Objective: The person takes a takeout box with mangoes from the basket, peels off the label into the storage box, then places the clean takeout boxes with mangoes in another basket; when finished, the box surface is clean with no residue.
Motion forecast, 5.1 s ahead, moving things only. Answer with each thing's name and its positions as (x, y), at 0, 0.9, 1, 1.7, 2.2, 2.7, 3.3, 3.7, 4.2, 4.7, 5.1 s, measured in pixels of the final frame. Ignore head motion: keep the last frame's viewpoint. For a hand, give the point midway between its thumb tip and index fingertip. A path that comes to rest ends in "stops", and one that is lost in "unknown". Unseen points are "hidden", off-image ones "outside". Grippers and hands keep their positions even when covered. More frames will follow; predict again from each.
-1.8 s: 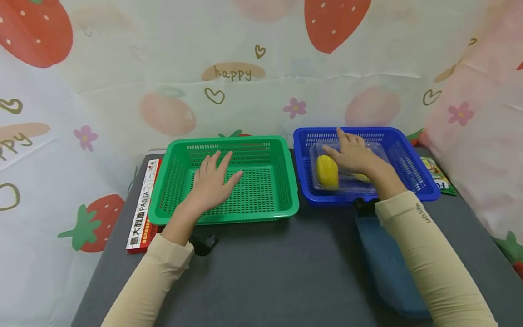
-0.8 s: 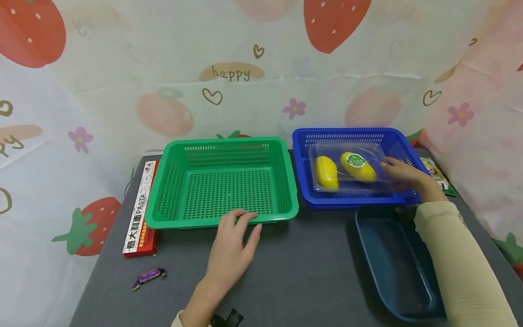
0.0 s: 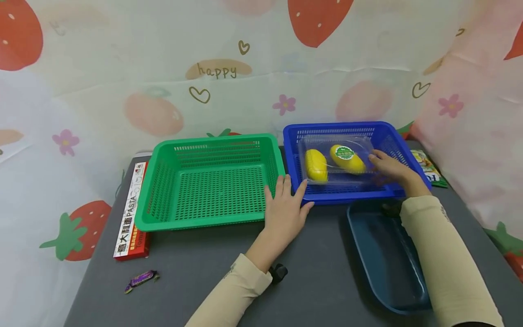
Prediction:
clear plastic takeout box with two mangoes: (341, 161) (347, 158) (349, 153) (361, 164) (365, 269) (311, 290) (284, 283) (270, 272) (257, 268) stops
round green and white label sticker: (344, 153) (351, 149) (355, 146) (371, 153) (374, 251) (322, 281) (288, 265) (277, 257) (264, 257) (257, 260) (256, 260)
right hand: (360, 153) (368, 150) (371, 149) (395, 157) (404, 233) (352, 263) (321, 256) (308, 250) (297, 248) (290, 249) (269, 244)

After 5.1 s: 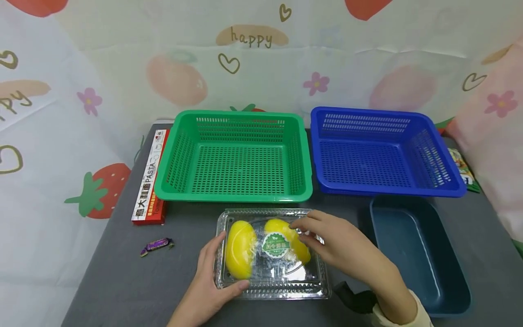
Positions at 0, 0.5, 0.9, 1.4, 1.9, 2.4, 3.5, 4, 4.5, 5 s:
round green and white label sticker: (275, 245) (274, 244) (274, 244) (274, 244) (274, 244) (274, 244) (274, 248) (279, 248) (337, 239) (404, 256)
right hand: (290, 231) (261, 241) (260, 243) (260, 243) (260, 244) (261, 245) (262, 243) (270, 240) (329, 227) (394, 241)

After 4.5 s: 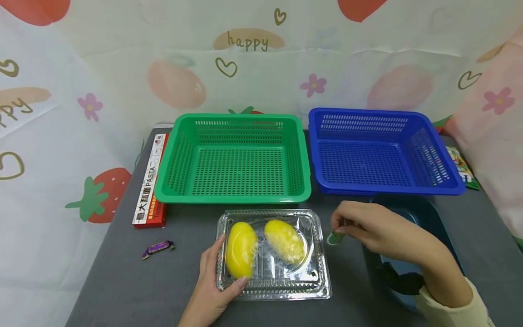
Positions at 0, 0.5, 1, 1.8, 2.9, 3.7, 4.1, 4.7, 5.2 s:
clear plastic takeout box with two mangoes: (272, 254) (273, 254) (273, 255) (273, 254) (258, 269) (256, 271) (256, 272) (228, 259) (210, 171)
round green and white label sticker: (335, 238) (404, 255) (401, 258) stops
left hand: (234, 247) (235, 248) (235, 248) (234, 248) (214, 253) (204, 251) (207, 251) (170, 237) (150, 163)
right hand: (328, 226) (393, 239) (392, 244) (386, 241) (286, 174) (272, 177) (272, 177) (271, 179) (275, 180)

